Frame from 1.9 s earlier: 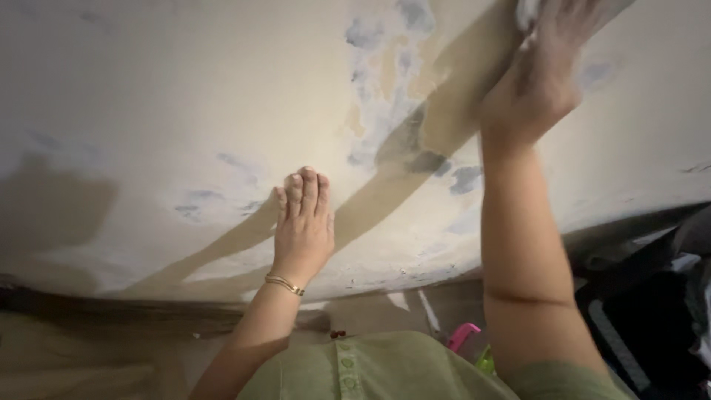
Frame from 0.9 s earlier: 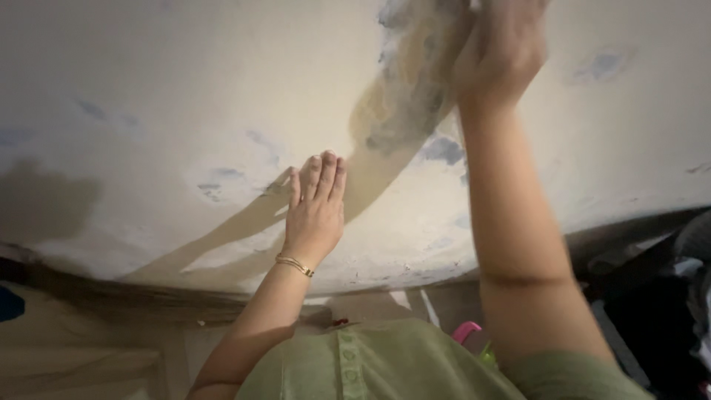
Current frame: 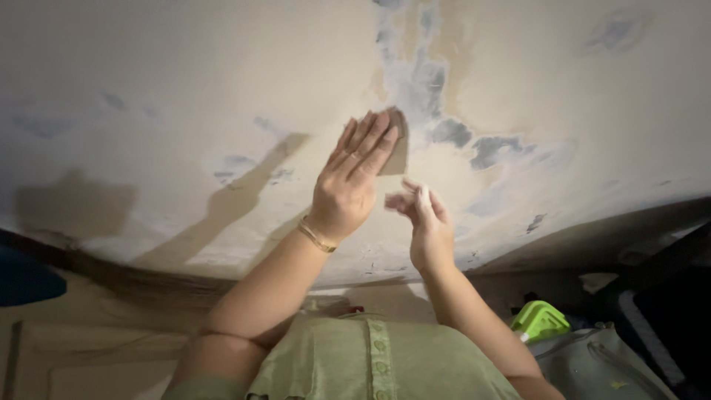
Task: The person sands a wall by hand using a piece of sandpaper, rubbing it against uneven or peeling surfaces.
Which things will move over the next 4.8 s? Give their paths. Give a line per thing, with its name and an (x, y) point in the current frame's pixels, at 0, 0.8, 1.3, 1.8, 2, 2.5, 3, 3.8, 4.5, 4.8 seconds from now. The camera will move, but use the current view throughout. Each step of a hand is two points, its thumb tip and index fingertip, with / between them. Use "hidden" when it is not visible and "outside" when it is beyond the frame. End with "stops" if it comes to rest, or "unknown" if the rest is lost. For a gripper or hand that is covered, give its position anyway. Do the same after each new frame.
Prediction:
piece of sandpaper: (387, 142) (422, 46) (426, 57) (442, 39) (413, 112) (424, 89) (414, 107) (409, 88) (437, 67) (423, 90)
left hand: (372, 155)/(393, 129) (415, 66)/(445, 41) (426, 77)/(451, 48) (441, 61)/(470, 29) (423, 117)/(445, 89) (438, 86)/(459, 59) (421, 108)/(447, 84) (415, 86)/(445, 63) (440, 72)/(468, 47) (431, 86)/(461, 62)
right hand: (423, 189)/(404, 180) (581, 13)/outside (493, 84)/(528, 33) (496, 83)/(534, 30) (494, 85)/(529, 33) (496, 81)/(528, 29) (492, 85)/(523, 32) (492, 88)/(523, 37) (496, 88)/(526, 35) (501, 89)/(524, 37)

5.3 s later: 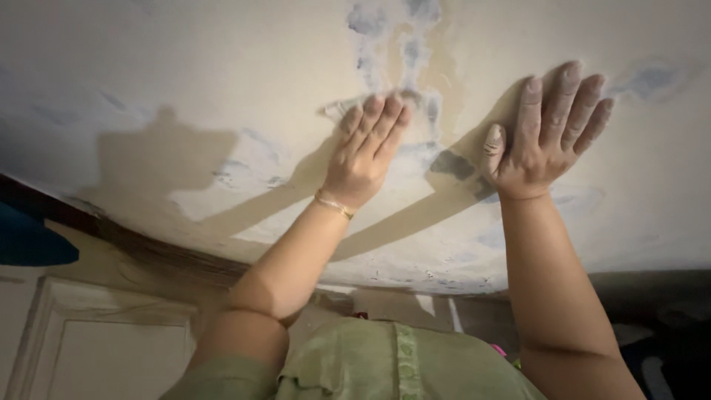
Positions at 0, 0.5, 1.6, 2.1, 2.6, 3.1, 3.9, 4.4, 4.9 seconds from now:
piece of sandpaper: (372, 120) (375, 120) (344, 106) (334, 84) (334, 108) (370, 61) (405, 115) (412, 131) (416, 138)
left hand: (387, 116)/(412, 93) (390, 127)/(409, 100) (355, 113)/(378, 88) (342, 94)/(361, 63) (353, 116)/(363, 92) (384, 77)/(401, 42) (418, 123)/(446, 95) (419, 137)/(447, 113) (421, 127)/(456, 110)

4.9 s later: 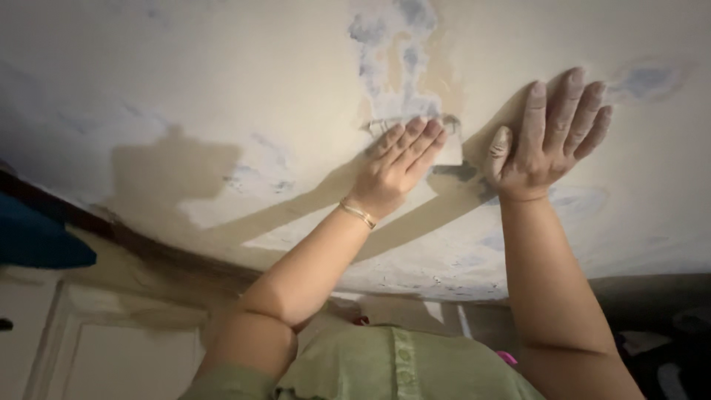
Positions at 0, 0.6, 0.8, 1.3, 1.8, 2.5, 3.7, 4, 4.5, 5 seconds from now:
piece of sandpaper: (416, 142) (405, 107) (402, 50) (395, 44) (379, 75) (374, 130) (382, 38) (339, 121) (231, 27) (224, 20)
left hand: (419, 132)/(452, 115) (409, 109)/(439, 86) (394, 73)/(430, 41) (390, 72)/(415, 41) (382, 96)/(404, 67) (383, 133)/(404, 110) (378, 75)/(393, 37) (350, 131)/(360, 106) (244, 29)/outside (227, 42)/outside
right hand: (507, 133)/(538, 82) (506, 134)/(538, 82) (509, 134)/(540, 83) (510, 136)/(540, 85) (509, 134)/(540, 82) (510, 137)/(541, 87) (509, 135)/(544, 87) (507, 137)/(541, 90) (509, 139)/(547, 88) (490, 136)/(531, 92)

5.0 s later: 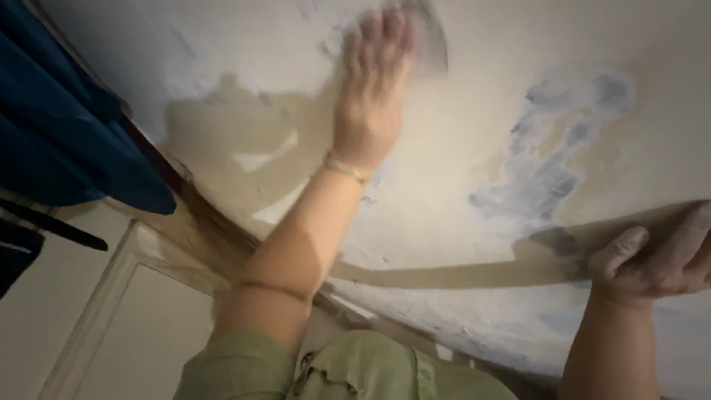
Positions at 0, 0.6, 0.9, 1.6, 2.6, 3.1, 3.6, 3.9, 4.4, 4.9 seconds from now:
piece of sandpaper: (396, 40) (386, 13) (393, 6) (409, 40) (439, 232) (511, 234) (568, 94) (638, 117) (646, 118) (663, 124)
left hand: (385, 59)/(409, 21) (376, 60)/(398, 20) (378, 55)/(403, 12) (394, 72)/(420, 38) (429, 227)/(439, 228) (413, 225)/(413, 198) (397, 176)/(380, 129) (396, 180)/(382, 133) stops
right hand: (639, 231)/outside (641, 233)/outside (638, 229)/outside (641, 234)/outside (473, 264)/(491, 245) (509, 256)/(517, 248) (537, 104)/(530, 69) (579, 123)/(588, 90) (598, 129)/(596, 100) (610, 137)/(613, 100)

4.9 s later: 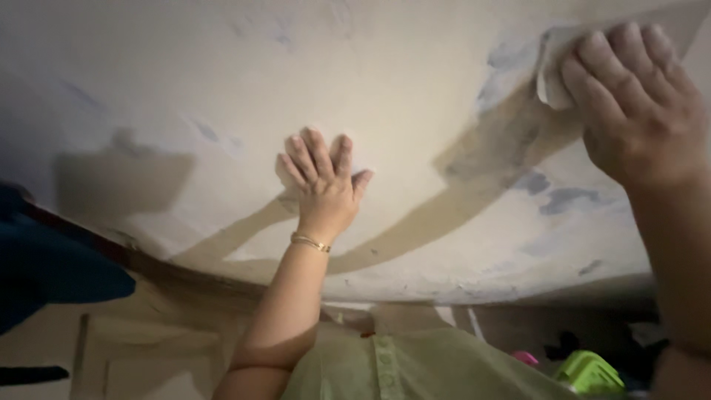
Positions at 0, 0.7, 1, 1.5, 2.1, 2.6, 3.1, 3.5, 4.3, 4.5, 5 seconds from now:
piece of sandpaper: (613, 61) (575, 39) (615, 64) (627, 58) (615, 49) (625, 55) (626, 62) (581, 59) (607, 22) (547, 110) (482, 145)
right hand: (571, 84)/(565, 50) (535, 61)/(526, 29) (566, 80)/(561, 50) (582, 71)/(578, 48) (568, 65)/(567, 42) (580, 70)/(580, 53) (589, 75)/(588, 64) (571, 78)/(564, 68) (576, 54)/(569, 21) (532, 120)/(522, 97) (497, 149)/(471, 132)

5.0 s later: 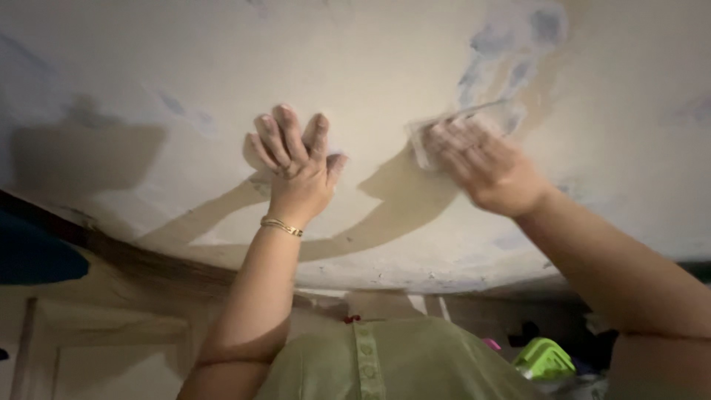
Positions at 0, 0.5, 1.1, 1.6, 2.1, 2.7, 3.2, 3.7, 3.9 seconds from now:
piece of sandpaper: (460, 138) (446, 151) (449, 145) (426, 156) (446, 147) (516, 57) (560, 49) (564, 59) (428, 156)
left hand: (346, 160)/(324, 120) (344, 161)/(324, 118) (339, 160)/(320, 117) (331, 162)/(316, 118) (331, 163)/(317, 119) (317, 178)/(313, 164) (331, 166)/(306, 116) (323, 164)/(305, 119) (325, 163)/(303, 116)
right hand: (474, 142)/(449, 124) (456, 151)/(437, 132) (454, 153)/(437, 138) (441, 161)/(420, 148) (450, 149)/(433, 132) (489, 95)/(484, 60) (529, 75)/(537, 33) (523, 94)/(547, 45) (434, 158)/(417, 140)

